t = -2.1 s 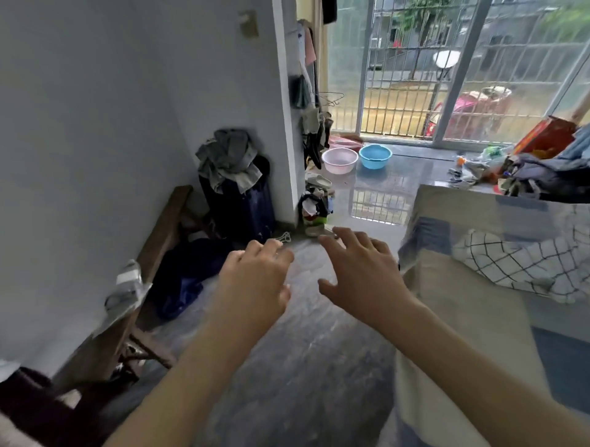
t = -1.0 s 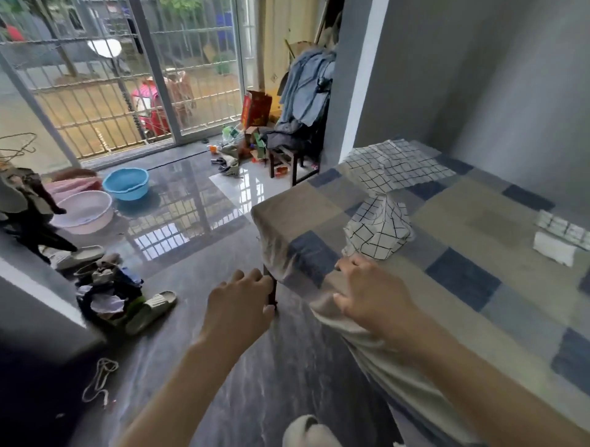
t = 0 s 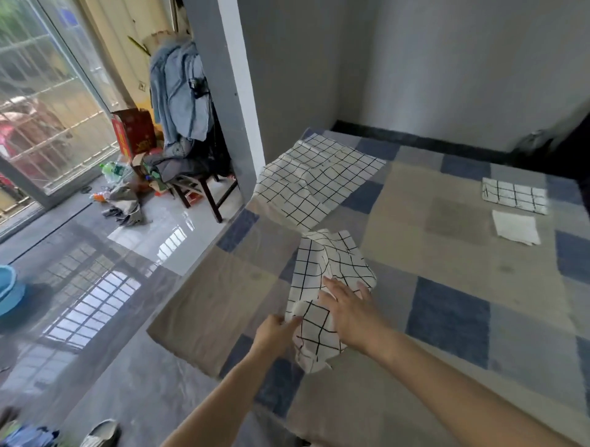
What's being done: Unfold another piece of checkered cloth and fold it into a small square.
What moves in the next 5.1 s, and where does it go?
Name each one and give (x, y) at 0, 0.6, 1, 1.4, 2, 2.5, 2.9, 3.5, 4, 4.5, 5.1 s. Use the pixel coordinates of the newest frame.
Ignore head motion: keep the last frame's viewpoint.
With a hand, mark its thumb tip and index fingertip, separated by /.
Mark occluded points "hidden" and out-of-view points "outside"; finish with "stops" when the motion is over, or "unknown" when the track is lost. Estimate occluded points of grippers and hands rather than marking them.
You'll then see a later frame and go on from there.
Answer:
white cloth with black grid pattern: (323, 290) (361, 305) (358, 306) (366, 277) (417, 216) (423, 248) (403, 305) (402, 309) stops
left hand: (301, 319)/(292, 329) (349, 285)/(366, 296) (359, 239)/(376, 248) (331, 232)/(329, 231) (328, 128)/(349, 119) (307, 247)/(321, 247) (304, 314)/(309, 312) (379, 309)/(388, 286) (350, 289)/(357, 266) (373, 293)/(377, 272) (359, 251)/(366, 236)
right hand: (345, 313)/(321, 287) (384, 298)/(372, 255) (386, 286)/(385, 259) (419, 276)/(426, 275) (561, 200)/(557, 196) (523, 352)/(520, 339) (499, 416)/(488, 414) (387, 314)/(392, 295) (436, 323)/(450, 305) stops

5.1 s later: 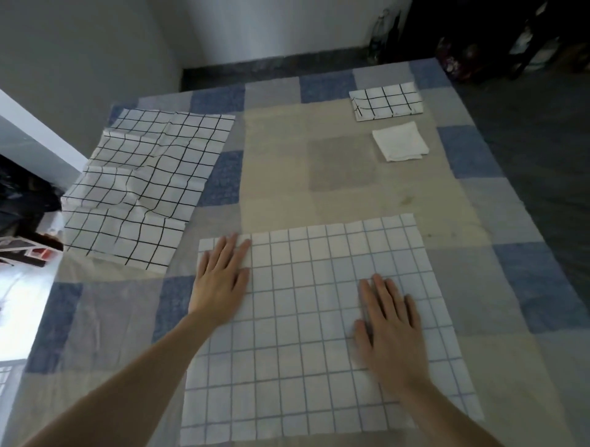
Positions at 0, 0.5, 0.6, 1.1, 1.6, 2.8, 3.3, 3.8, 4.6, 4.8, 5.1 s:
white cloth with black grid pattern: (318, 323) (318, 323) (318, 323) (320, 328) (320, 313) (314, 271) stops
left hand: (242, 267)/(243, 239) (245, 294)/(249, 268) (261, 368)/(270, 344) (249, 446)/(246, 433) (231, 375)/(230, 381) (291, 277)/(287, 247) (291, 273)/(287, 243) (301, 279)/(288, 242) (285, 278)/(287, 244) (289, 273)/(287, 241) (405, 273)/(402, 238)
right hand: (361, 320)/(368, 284) (361, 318)/(369, 282) (361, 321)/(371, 283) (374, 410)/(376, 359) (393, 371)/(388, 376) (354, 266)/(366, 237) (357, 264)/(369, 235) (373, 250)/(387, 225) (384, 266)/(384, 239) (384, 266)/(384, 238) (382, 277)/(387, 242)

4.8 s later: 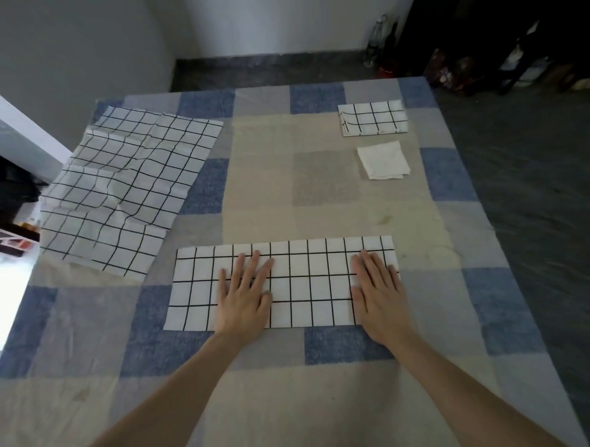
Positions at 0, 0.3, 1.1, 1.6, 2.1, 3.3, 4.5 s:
white cloth with black grid pattern: (288, 284) (288, 284) (288, 284) (288, 284) (288, 289) (329, 388) (342, 354)
left hand: (265, 289)/(266, 256) (375, 297)/(374, 261) (199, 294)/(195, 266) (164, 335)/(152, 338) (166, 330)/(163, 333) (296, 443)/(293, 412) (295, 364)/(302, 352)
right hand: (358, 285)/(360, 257) (355, 296)/(363, 261) (358, 285)/(360, 258) (353, 286)/(358, 261) (300, 336)/(296, 295) (363, 419)/(356, 432) (366, 329)/(375, 298)

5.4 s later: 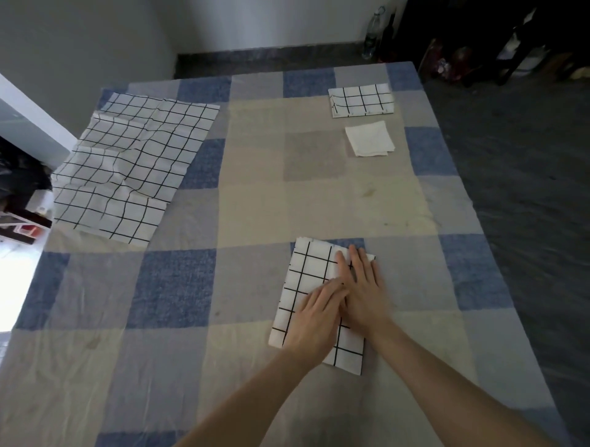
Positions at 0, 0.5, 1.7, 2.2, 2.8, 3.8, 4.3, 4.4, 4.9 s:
white cloth with black grid pattern: (321, 302) (326, 303) (326, 303) (326, 303) (327, 305) (286, 275) (282, 342) (280, 341) (280, 311)
left hand: (333, 313)/(346, 288) (330, 356)/(321, 298) (327, 349)/(319, 297) (329, 362)/(322, 298) (331, 361)/(322, 298) (247, 301)/(253, 294) (257, 395)/(264, 333) (256, 384)/(265, 337) (251, 318)/(247, 313)
right hand: (337, 285)/(344, 256) (337, 280)/(347, 253) (307, 286)/(315, 261) (353, 278)/(362, 256) (350, 274)/(352, 265) (328, 295)/(324, 284) (335, 382)/(320, 369) (331, 375)/(321, 360) (324, 309)/(330, 292)

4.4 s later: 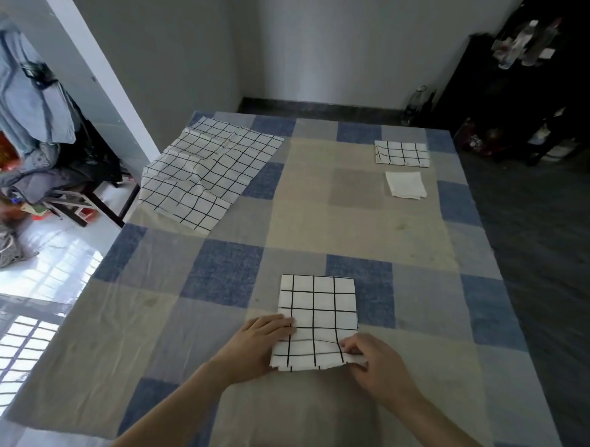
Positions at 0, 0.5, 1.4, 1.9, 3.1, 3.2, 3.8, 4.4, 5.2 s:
white cloth with black grid pattern: (317, 322) (320, 299) (321, 298) (321, 297) (409, 242) (410, 243) (412, 241) stops
left hand: (284, 364)/(296, 326) (288, 307)/(285, 302) (321, 312)/(316, 279) (327, 319)/(318, 279) (331, 310)/(325, 260) (332, 309)/(326, 260) (333, 307)/(326, 258) (211, 280)/(214, 270) outside
right hand: (353, 366)/(346, 350) (352, 311)/(360, 297) (338, 295)/(343, 274) (332, 282)/(342, 270) (440, 236)/(441, 227) (442, 236)/(445, 227) (414, 243)/(428, 236) (256, 275)/(257, 260) outside

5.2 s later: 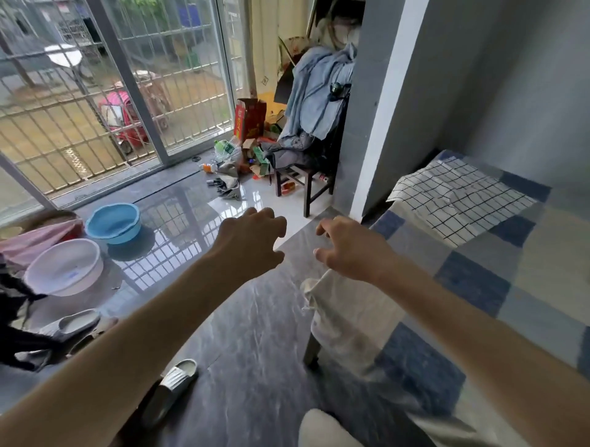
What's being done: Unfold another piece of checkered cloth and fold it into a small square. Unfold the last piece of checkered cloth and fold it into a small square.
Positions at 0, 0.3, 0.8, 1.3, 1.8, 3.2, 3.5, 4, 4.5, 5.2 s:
white cloth with black grid pattern: (459, 199) (459, 199) (459, 199) (459, 199) (459, 199) (449, 199) (446, 208) (446, 210) (456, 218) (470, 256)
left hand: (287, 245)/(285, 225) (259, 221)/(259, 205) (253, 141)/(254, 133) (295, 132)/(299, 128) (325, 123)/(331, 123) (429, 165)/(441, 170) (451, 181)/(469, 190) (466, 197)/(493, 205) (480, 204)/(511, 212) (511, 231)/(532, 241)
right hand: (313, 248)/(317, 229) (288, 217)/(293, 204) (279, 144)/(284, 141) (312, 138)/(318, 137) (340, 136)/(345, 136) (430, 193)/(451, 202) (448, 201)/(465, 216) (460, 216)/(476, 234) (477, 236)/(479, 241) (530, 309)/(536, 325)

